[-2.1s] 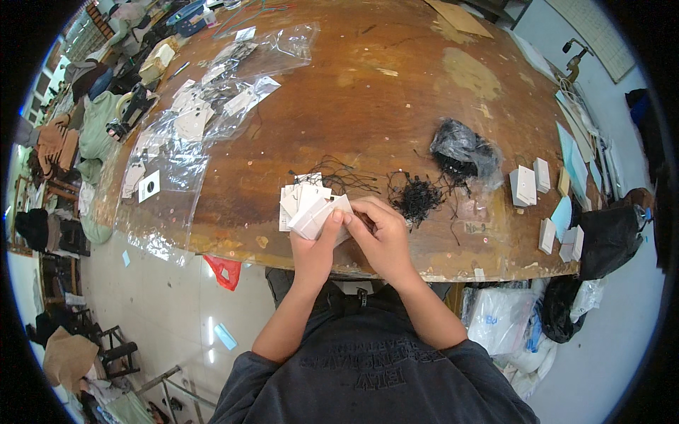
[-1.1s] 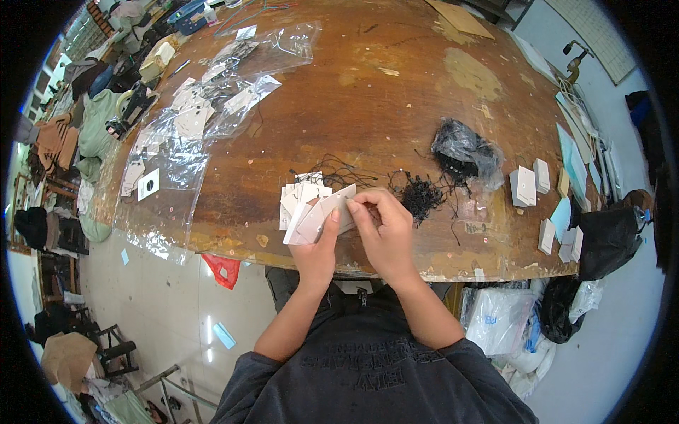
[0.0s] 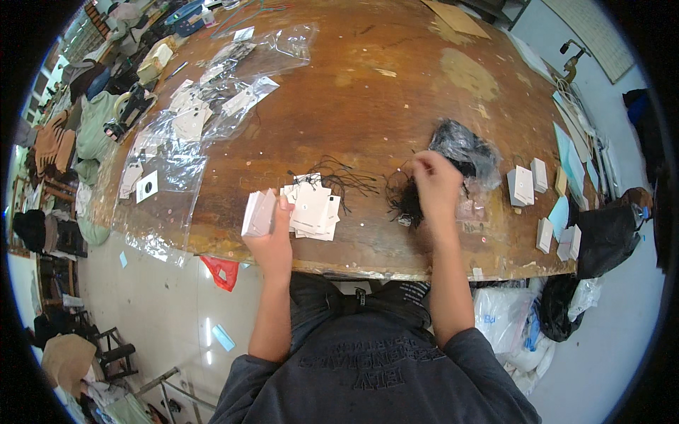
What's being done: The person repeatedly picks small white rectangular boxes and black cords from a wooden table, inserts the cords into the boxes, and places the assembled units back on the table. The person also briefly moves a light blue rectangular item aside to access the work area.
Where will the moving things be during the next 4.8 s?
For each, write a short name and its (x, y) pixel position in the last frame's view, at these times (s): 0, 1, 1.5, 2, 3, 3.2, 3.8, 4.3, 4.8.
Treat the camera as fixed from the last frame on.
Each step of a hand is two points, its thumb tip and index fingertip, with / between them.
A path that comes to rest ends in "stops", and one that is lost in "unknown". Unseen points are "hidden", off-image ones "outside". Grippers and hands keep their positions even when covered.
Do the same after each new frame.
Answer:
stack of white paper tags: (258, 214) (309, 209) (308, 214) (304, 225) (253, 208) (267, 214) (270, 209) (299, 213) (304, 219)
white paper hang tag: hidden (344, 237) (339, 218) (335, 207) (312, 208) (312, 208) (312, 208) hidden hidden
white paper hang tag: hidden hidden hidden hidden hidden hidden (306, 232) (333, 231) (322, 210)
thin black tag cord: (410, 166) (354, 204) (366, 197) (345, 200) (313, 182) hidden hidden hidden hidden
thin black tag cord: hidden hidden hidden hidden (415, 171) (478, 140) (398, 198) (342, 208) (329, 219)
left hand: (282, 201)/(273, 191) (329, 210)/(329, 192) (330, 208)/(323, 194) (332, 216)/(323, 204) (278, 196)/(268, 189) (297, 204)/(290, 195) (289, 204)/(296, 192) (310, 209)/(310, 197) (316, 214)/(313, 195)
right hand: (421, 160)/(423, 156) (361, 214)/(357, 206) (377, 200)/(378, 197) (345, 204)/(349, 203) (421, 168)/(423, 166) (474, 147)/(477, 142) (398, 200)/(396, 213) (345, 214)/(345, 209) (336, 222)/(336, 218)

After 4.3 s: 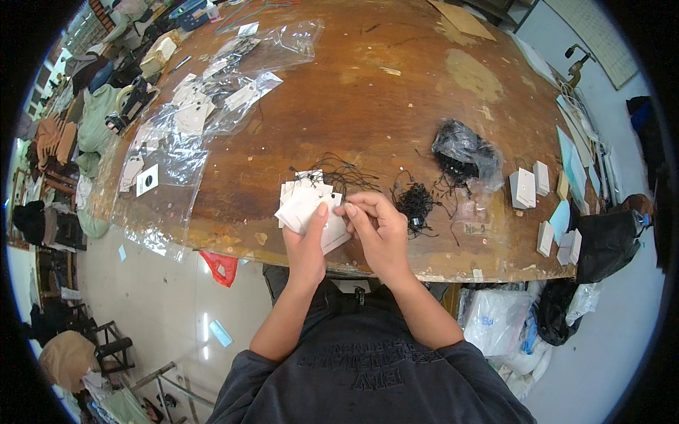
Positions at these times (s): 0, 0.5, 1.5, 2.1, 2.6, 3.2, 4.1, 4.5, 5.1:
stack of white paper tags: (300, 210) (305, 215) (341, 250) (270, 208) (335, 229) (313, 215) (303, 226) (306, 224) (316, 237)
white paper hang tag: (334, 229) (325, 207) (333, 203) (313, 210) (313, 210) hidden hidden hidden hidden
white paper hang tag: hidden hidden hidden hidden hidden (334, 231) (340, 215) (337, 210) (344, 204)
thin black tag cord: (344, 206) (331, 216) (346, 211) (324, 191) hidden hidden hidden hidden hidden
thin black tag cord: hidden hidden hidden hidden (359, 211) (370, 221) (357, 202) (343, 202) (346, 202)
left hand: (311, 206)/(311, 194) (318, 211)/(315, 192) (338, 230)/(344, 220) (288, 196)/(281, 191) (356, 240)/(357, 226) (342, 223)/(341, 215) (331, 214)/(321, 201) (332, 215)/(322, 201) (339, 222)/(333, 209)
right hand: (346, 212)/(346, 206) (337, 220)/(338, 215) (348, 216)/(351, 217) (390, 175)/(400, 172) (363, 212)/(361, 199) (378, 222)/(378, 217) (367, 201)/(364, 195) (349, 208)/(352, 207) (347, 208)/(349, 204)

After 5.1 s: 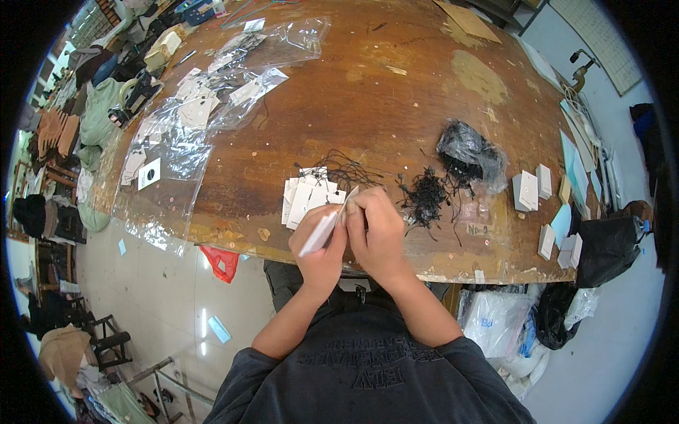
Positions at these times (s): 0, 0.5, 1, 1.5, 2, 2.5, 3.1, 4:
stack of white paper tags: (319, 234) (352, 254) (289, 229) (301, 225) (300, 216) (306, 211) (313, 210) (313, 212)
white paper hang tag: (349, 201) (366, 194) (314, 184) stops
thin black tag cord: (350, 199) (389, 191) (343, 162) (322, 166) hidden hidden hidden hidden
thin black tag cord: hidden hidden hidden (405, 176) (441, 161) (458, 157) (447, 160) (417, 199)
left hand: (342, 219)/(337, 206) (343, 230)/(349, 221) (306, 209)/(303, 202) (322, 228)/(308, 210) (314, 215)/(321, 204) (324, 209)/(320, 194) (337, 208)/(329, 192) (339, 209)/(330, 195)
right hand: (351, 205)/(354, 202) (382, 182)/(389, 195) (412, 160)/(410, 160) (410, 174)/(412, 168) (452, 158)/(458, 147) (460, 149)/(463, 142) (473, 153)/(469, 152) (439, 176)/(439, 174)

